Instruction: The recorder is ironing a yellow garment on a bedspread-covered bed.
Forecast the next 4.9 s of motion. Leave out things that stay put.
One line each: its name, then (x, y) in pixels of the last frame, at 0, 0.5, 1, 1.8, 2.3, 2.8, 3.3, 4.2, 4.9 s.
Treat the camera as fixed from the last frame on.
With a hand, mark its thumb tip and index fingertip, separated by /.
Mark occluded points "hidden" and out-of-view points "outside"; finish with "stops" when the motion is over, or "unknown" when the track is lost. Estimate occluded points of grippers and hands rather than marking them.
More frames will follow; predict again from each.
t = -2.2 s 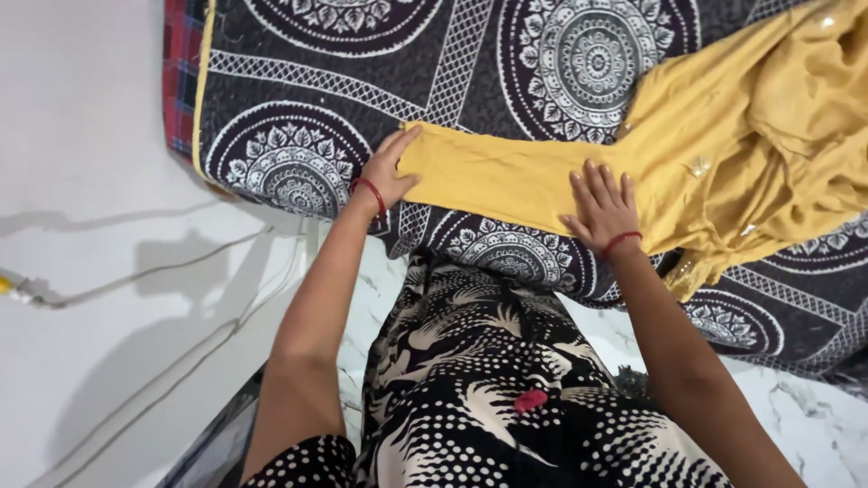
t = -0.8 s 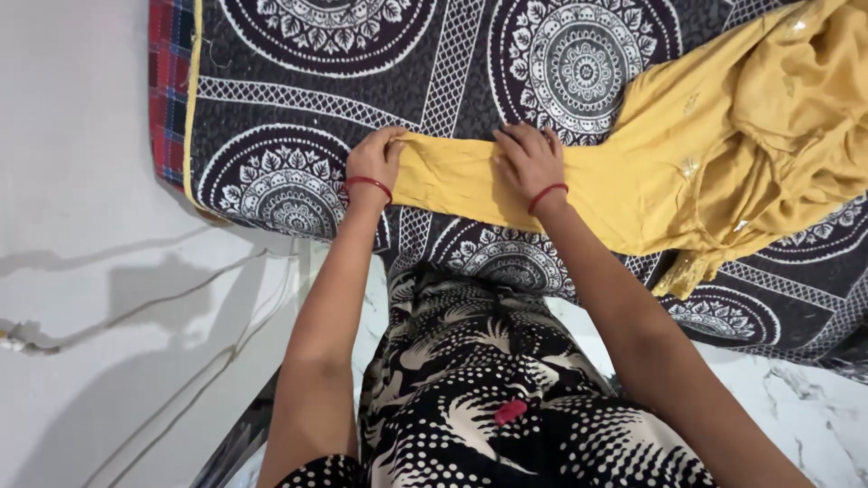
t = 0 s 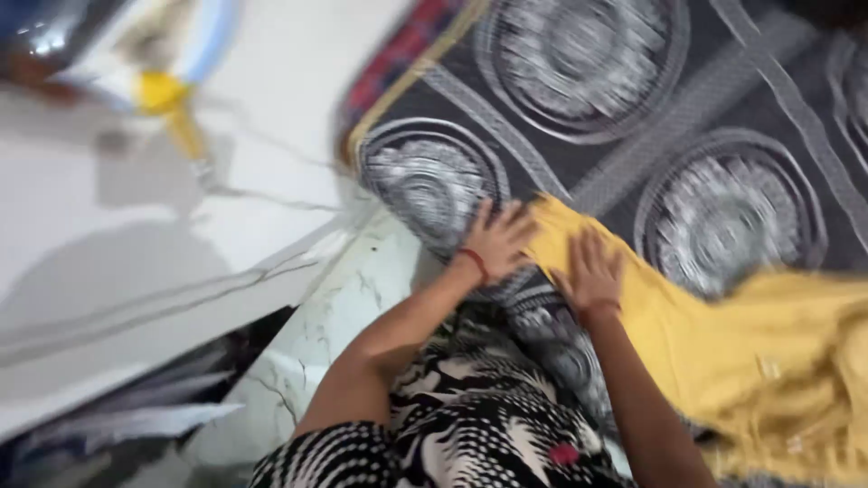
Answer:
yellow long-sleeved garment: (753, 352) (753, 352) (753, 352) (753, 352) (753, 352) (753, 352) (790, 360) (787, 365) (782, 359)
blue and white electric iron: (142, 41) outside (373, 133) (635, 314) (656, 311) (651, 285) (653, 293) (645, 291) (664, 298)
left hand: (532, 260)/(537, 224) (281, 25)/outside (336, 58)/(326, 25) (633, 343)/(640, 311) (665, 332)/(660, 300) (667, 298)/(646, 267) (661, 311)/(644, 278) (657, 308)/(651, 276) (675, 328)/(665, 296)
right hand: (551, 268)/(574, 231) (560, 287)/(575, 254) (635, 379)/(634, 374) (672, 388)/(659, 384) (658, 385)/(654, 383) (687, 411)/(678, 390) (713, 408)/(680, 404) (811, 418)/(817, 433) (703, 408)/(717, 415)

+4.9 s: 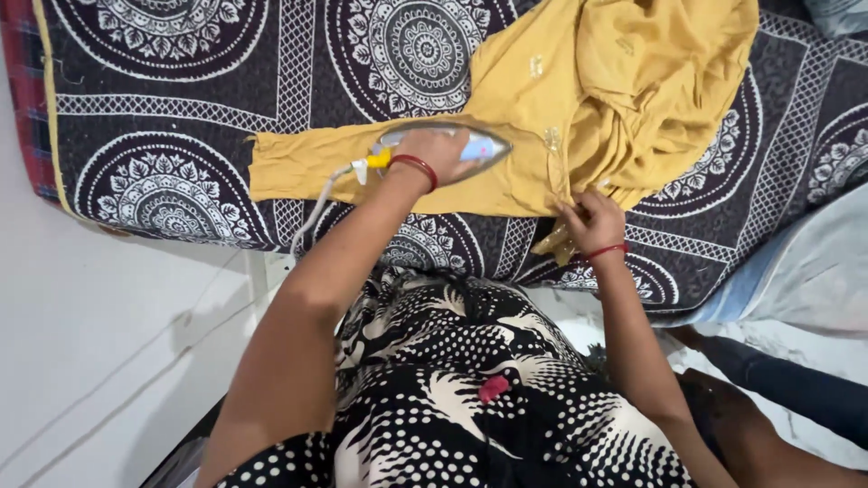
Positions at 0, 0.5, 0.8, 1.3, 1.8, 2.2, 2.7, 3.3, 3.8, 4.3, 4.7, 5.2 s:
yellow long-sleeved garment: (572, 119) (567, 118) (566, 118) (563, 116) (569, 116) (572, 110) (569, 106) (569, 101) (565, 105) (559, 97) (565, 106) (528, 134)
blue and white electric iron: (443, 149) (462, 182) (472, 185) (448, 140) (416, 192) (410, 118) (407, 174) (412, 198) (417, 117) (416, 152) (467, 135) (455, 182)
left hand: (480, 163)/(459, 143) (496, 207)/(485, 184) (497, 213)/(488, 190) (489, 150)/(468, 132) (443, 214)/(427, 192) (445, 117)/(421, 100) (443, 180)/(425, 162) (445, 215)/(429, 192) (454, 120)/(434, 99) (452, 138)/(436, 127) (489, 119)/(471, 117) (291, 141)/(285, 145)
right hand: (558, 206)/(573, 201) (559, 204)/(567, 196) (560, 199)/(568, 188) (562, 206)/(568, 195) (561, 205)/(563, 198) (561, 205)/(566, 198) (559, 206)/(565, 195) (560, 200)/(565, 191) (555, 202)/(559, 192) (558, 199)/(563, 189) (538, 147)/(536, 137) (451, 186)/(460, 167)

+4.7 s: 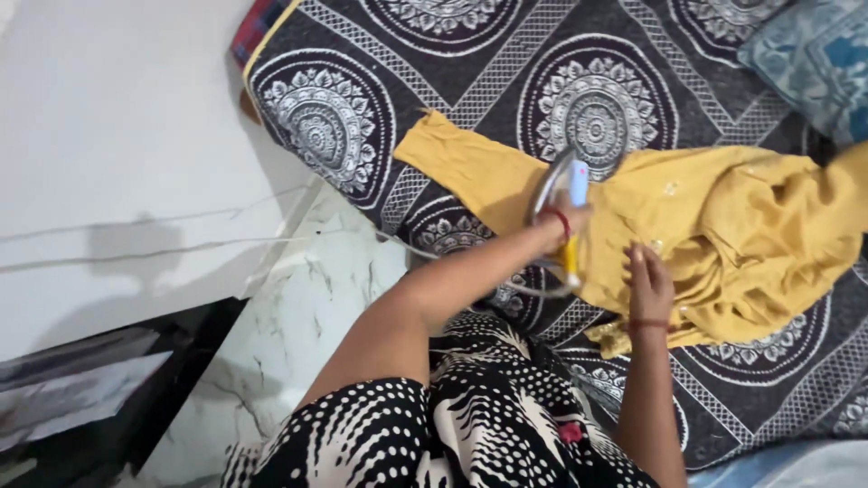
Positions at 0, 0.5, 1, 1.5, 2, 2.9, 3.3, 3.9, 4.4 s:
yellow long-sleeved garment: (678, 233) (664, 238) (644, 227) (644, 235) (650, 246) (663, 253) stops
blue and white electric iron: (563, 206) (536, 238) (522, 239) (502, 212) (458, 175) (452, 232) (513, 244) (460, 191) (563, 246)
left hand: (592, 205)/(573, 195) (437, 125)/(427, 125) (428, 135)/(417, 137) (420, 123)/(406, 129) (405, 138)/(396, 140) (366, 202)/(354, 191) (359, 202)/(346, 194) stops
right hand: (637, 252)/(635, 243) (534, 239)/(546, 228) (520, 252)/(526, 232) (497, 225)/(505, 204) (454, 186)/(456, 165) (446, 253)/(445, 230) (511, 259)/(514, 236) (445, 195)/(456, 178) (568, 246)/(579, 234)

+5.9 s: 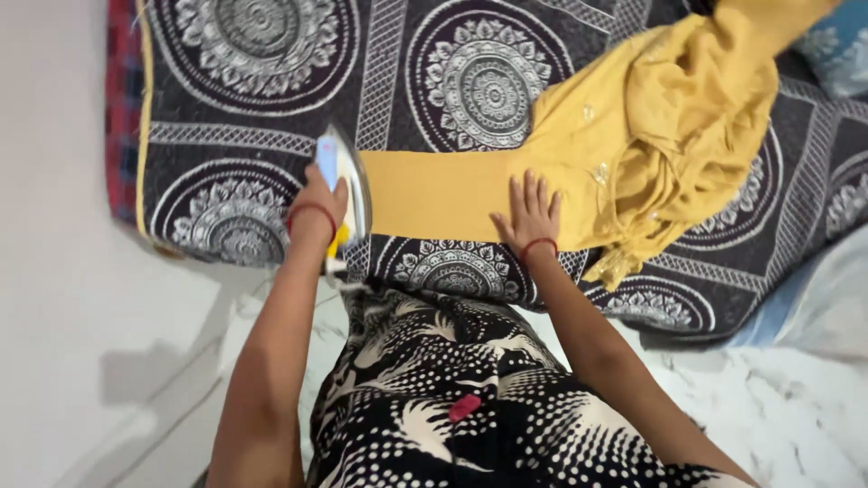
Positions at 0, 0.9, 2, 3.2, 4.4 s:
yellow long-sleeved garment: (621, 153) (621, 153) (621, 153) (627, 178) (609, 250)
blue and white electric iron: (339, 183) (389, 178) outside hidden hidden
left hand: (344, 181)/(318, 175) (392, 173)/(385, 145) (5, 209)/outside (354, 244)/(342, 218) (340, 255)/(351, 238)
right hand: (492, 215)/(515, 177) (587, 199)/(586, 178) (503, 217)/(515, 177) (585, 254)/(584, 242) (762, 62)/(779, 30)

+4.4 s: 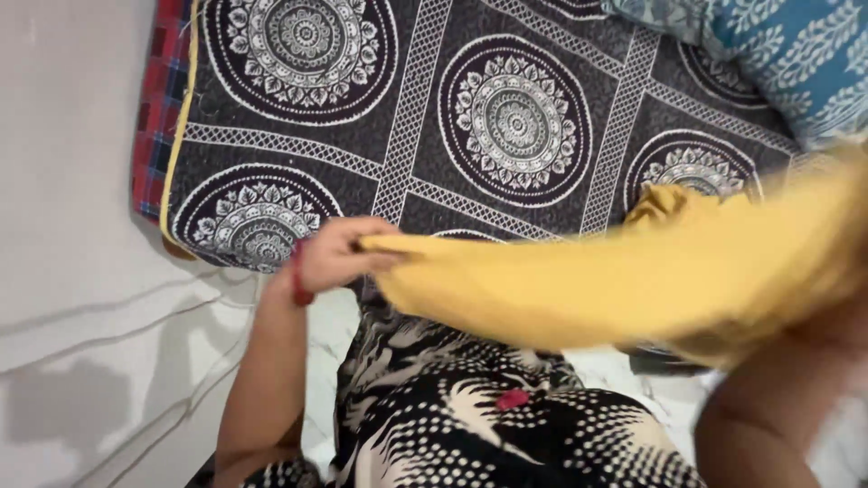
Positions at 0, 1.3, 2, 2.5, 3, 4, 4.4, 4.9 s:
yellow long-sleeved garment: (658, 278) (584, 174) (565, 187) (565, 187) (565, 187) (586, 189) (590, 180) (594, 190)
blue and white electric iron: hidden hidden outside (246, 185) (460, 165) (502, 193) (526, 123) (465, 154)
left hand: (396, 262)/(406, 247) (356, 170)/(340, 147) (78, 166)/(50, 164) outside (458, 191)/(445, 172) (522, 203)/(502, 200) (547, 127)/(526, 125) (494, 150)/(477, 139)
right hand: (800, 125)/(813, 101) (530, 208)/(525, 198) (505, 207)/(515, 166) (517, 204)/(536, 169) (552, 154)/(558, 130) (559, 89)/(569, 81) (604, 88)/(609, 83) (573, 133)/(574, 126)

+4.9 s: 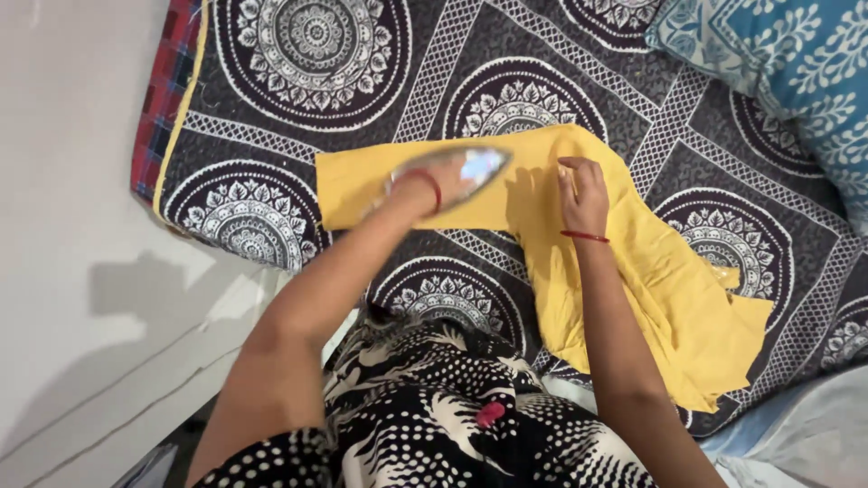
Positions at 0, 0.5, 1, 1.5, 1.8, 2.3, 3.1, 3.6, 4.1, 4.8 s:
blue and white electric iron: (450, 178) (420, 215) (389, 194) (351, 179) (361, 225) (349, 172) (400, 157) (341, 145) (272, 192) outside
left hand: (478, 177)/(465, 162) (438, 224)/(428, 201) (405, 199)/(394, 180) (367, 174)/(350, 160) (377, 230)/(368, 212) (370, 183)/(379, 155) (428, 169)/(431, 150) (365, 141)/(353, 123) (278, 203)/(273, 183) (3, 168)/outside
right hand: (563, 168)/(565, 160) (528, 191)/(534, 168) (497, 203)/(514, 166) (497, 205)/(514, 167) (499, 206)/(516, 172) (495, 215)/(518, 181) (502, 230)/(529, 198) (492, 216)/(513, 182) (466, 196)/(472, 157) (487, 204)/(494, 169)

